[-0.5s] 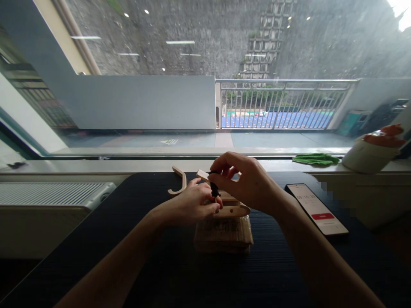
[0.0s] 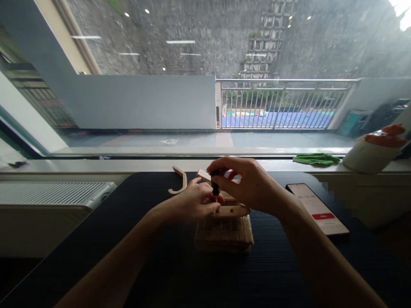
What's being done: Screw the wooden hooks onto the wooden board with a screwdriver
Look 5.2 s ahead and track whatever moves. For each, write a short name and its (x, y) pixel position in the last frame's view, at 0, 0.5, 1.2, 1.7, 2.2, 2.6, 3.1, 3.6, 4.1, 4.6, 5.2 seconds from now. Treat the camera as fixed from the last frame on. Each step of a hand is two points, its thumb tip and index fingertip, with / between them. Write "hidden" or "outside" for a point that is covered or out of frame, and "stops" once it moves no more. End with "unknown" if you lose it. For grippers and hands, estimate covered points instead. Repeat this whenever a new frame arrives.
left hand: (221, 205)/(221, 210) (211, 214)/(213, 212) (214, 207)/(213, 210) (227, 200)/(223, 204) (226, 204)/(223, 210) (223, 209)/(218, 215) (222, 207)/(218, 214) (222, 208)/(221, 214) stops
right hand: (220, 179)/(208, 176) (220, 180)/(208, 176) (220, 179)/(207, 176) (225, 177)/(213, 175) (227, 177)/(214, 173) (225, 177)/(214, 174) (226, 178)/(214, 175) (223, 178)/(212, 174) (224, 178)/(214, 174) (224, 175)/(213, 171) (222, 176)/(217, 174)

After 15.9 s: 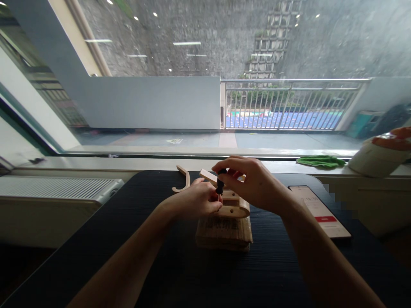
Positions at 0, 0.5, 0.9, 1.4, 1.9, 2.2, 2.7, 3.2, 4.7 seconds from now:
right hand: (225, 177)/(214, 175) (224, 176)/(217, 175) (224, 177)/(213, 172) (224, 177)/(213, 172) (221, 179)/(212, 174) (222, 178)/(213, 173) (222, 176)/(214, 173) (222, 177)/(213, 174) (221, 178)/(208, 169)

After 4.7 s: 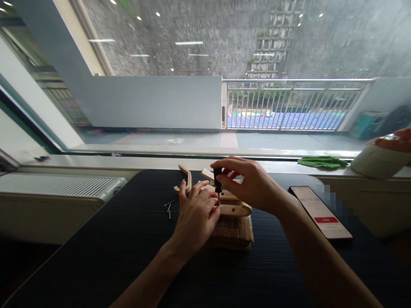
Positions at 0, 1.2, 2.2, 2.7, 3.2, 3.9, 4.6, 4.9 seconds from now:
left hand: (220, 205)/(223, 208) (219, 208)/(221, 199) (218, 211)/(221, 200) (217, 206)/(220, 198) (218, 200)/(221, 194) (213, 193)/(220, 184) (220, 193)/(220, 187) (220, 192)/(220, 188)

